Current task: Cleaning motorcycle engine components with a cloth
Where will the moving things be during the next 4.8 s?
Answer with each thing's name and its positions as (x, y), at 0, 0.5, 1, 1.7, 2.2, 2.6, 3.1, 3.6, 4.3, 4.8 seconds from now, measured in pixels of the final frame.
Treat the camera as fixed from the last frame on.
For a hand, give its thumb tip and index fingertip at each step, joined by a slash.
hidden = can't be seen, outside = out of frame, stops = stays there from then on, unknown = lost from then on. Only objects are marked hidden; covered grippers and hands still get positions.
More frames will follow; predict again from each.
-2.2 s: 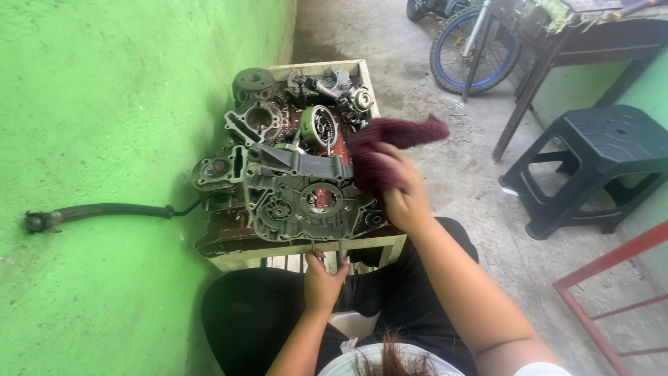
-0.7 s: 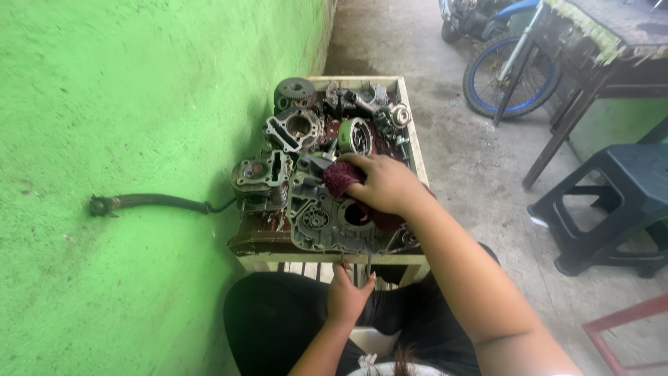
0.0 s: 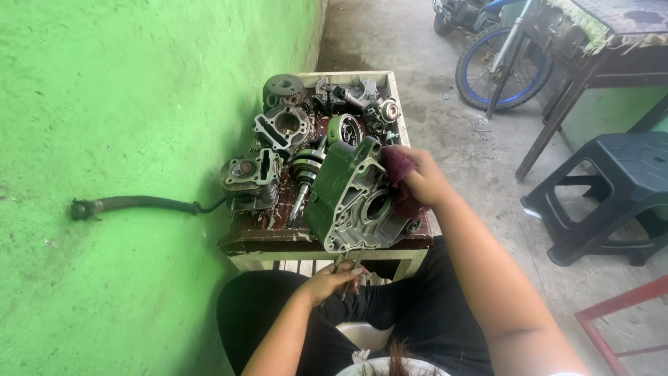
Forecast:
gray metal crankcase half with two long studs: (363, 198) (395, 222) (353, 192) (355, 190) (355, 195) (347, 191) (351, 193) (353, 193) (340, 192) (350, 182)
maroon cloth: (401, 175) (429, 141) (546, 168) (407, 201) (404, 208) (393, 200) (470, 150) (397, 178) (360, 179) (346, 214)
left hand: (357, 271)/(363, 270) (366, 276)/(354, 261) (342, 272)/(315, 267) (359, 275)/(325, 273) (357, 274)/(329, 272) (359, 273)/(330, 271) (360, 277)/(332, 262) (361, 275)/(333, 265) stops
right hand: (394, 165)/(379, 155) (462, 133)/(439, 141) (530, 161)/(505, 164) (375, 219)/(373, 209) (372, 236)/(372, 225) (378, 218)/(377, 213) (417, 159)/(421, 146) (402, 176)/(410, 148) (330, 215)/(317, 195) (316, 220)/(304, 198)

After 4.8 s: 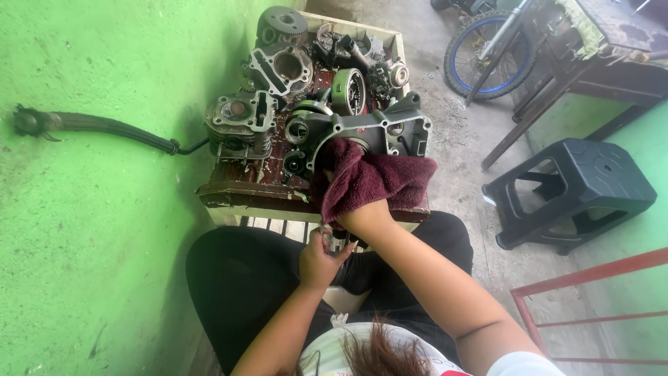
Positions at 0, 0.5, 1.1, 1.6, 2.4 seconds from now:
maroon cloth: (367, 180) (375, 172) (368, 164) (366, 188) (375, 209)
left hand: (355, 246)/(326, 234) (355, 247)/(326, 234) (353, 249)/(325, 235) (352, 247)/(326, 235) (348, 250)/(326, 248)
right hand: (331, 181)/(324, 154) (355, 182)/(349, 153) (354, 169)/(353, 139) (356, 201)/(358, 170) (362, 247)/(364, 238)

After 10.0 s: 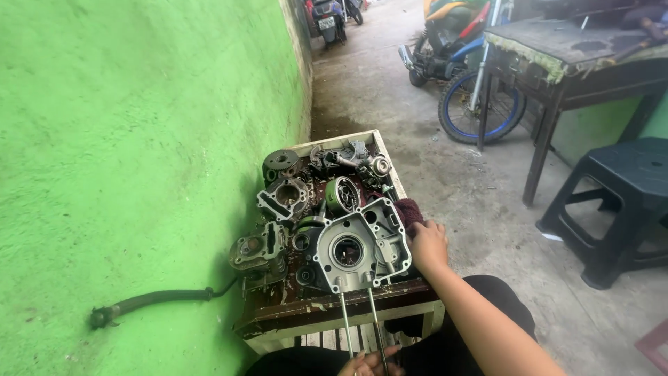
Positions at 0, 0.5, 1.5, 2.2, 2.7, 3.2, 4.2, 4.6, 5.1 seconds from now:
maroon cloth: (409, 215) (422, 231) (405, 246) (377, 297) (355, 285) (363, 295) (416, 258) (406, 278) (426, 267)
right hand: (408, 237)/(412, 233) (447, 221)/(453, 214) (418, 246)/(416, 229) (354, 311)/(349, 304) (347, 279)/(341, 258) (371, 303)/(373, 285) (423, 267)/(408, 239) (437, 314)/(416, 296) (413, 267)/(404, 239)

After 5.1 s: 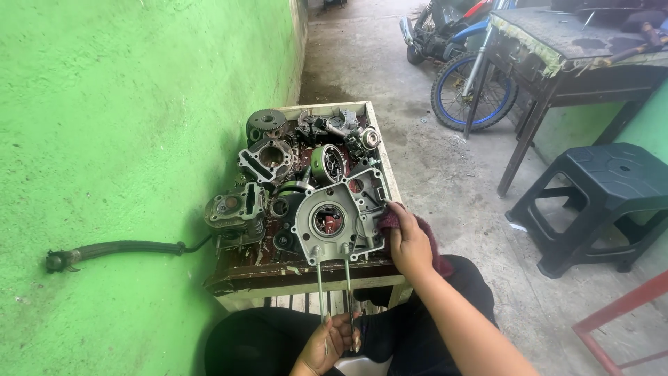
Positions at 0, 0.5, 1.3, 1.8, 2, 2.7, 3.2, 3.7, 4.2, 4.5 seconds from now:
maroon cloth: (411, 232) (411, 232) (405, 232) (382, 206) (309, 208) (289, 250) (316, 259) (350, 222) (324, 256) (325, 249)
left hand: (328, 314)/(361, 315) (333, 325)/(355, 320) (340, 298)/(364, 293) (330, 303)/(354, 295) (330, 303)/(354, 294) (328, 303)/(352, 300) (334, 299)/(357, 294) (331, 298)/(355, 290) (337, 299)/(356, 296) (338, 300)/(354, 299)
right hand: (398, 231)/(393, 203) (394, 230)/(395, 204) (405, 224)/(400, 208) (372, 210)/(382, 208) (272, 230)/(253, 206) (276, 284)/(259, 270) (333, 262)/(333, 259) (346, 172)/(339, 166) (268, 221)/(268, 205) (281, 215)/(276, 200)

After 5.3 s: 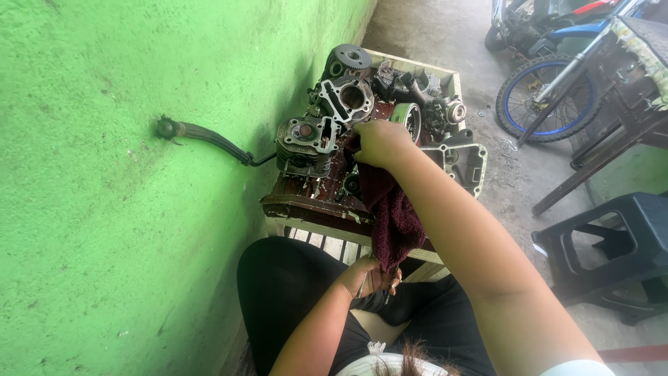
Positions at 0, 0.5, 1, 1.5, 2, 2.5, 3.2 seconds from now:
gray metal crankcase half with two long studs: (420, 180) (415, 175) (414, 186) (408, 179) (400, 179) (373, 158) (368, 163)
maroon cloth: (390, 210) (389, 214) (537, 145) (453, 194) (439, 192) (445, 191) (468, 204)
left hand: (382, 255)/(397, 262) (378, 252)/(398, 261) (380, 254)/(401, 256) (391, 255)/(410, 256) (400, 260)/(411, 260) (399, 259)/(402, 240) (376, 258)/(348, 236)
right hand: (361, 155)/(359, 136) (362, 145)/(360, 142) (623, 125)/(638, 108) (462, 191)/(484, 170) (453, 198)/(464, 181) (464, 195)/(473, 183) (493, 199)/(497, 193)

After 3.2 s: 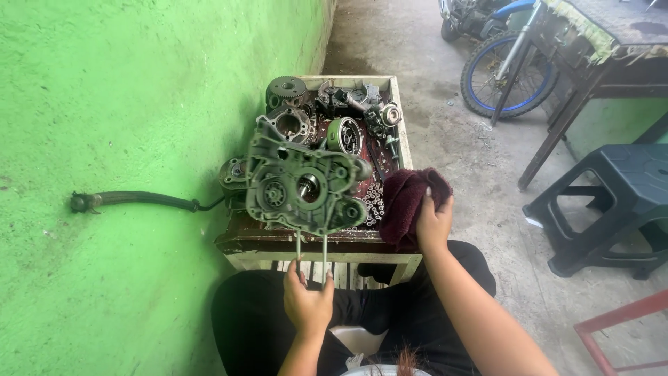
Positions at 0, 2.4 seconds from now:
gray metal crankcase half with two long studs: (305, 186) (361, 184)
maroon cloth: (411, 204) (370, 175)
right hand: (428, 195)/(433, 187) outside

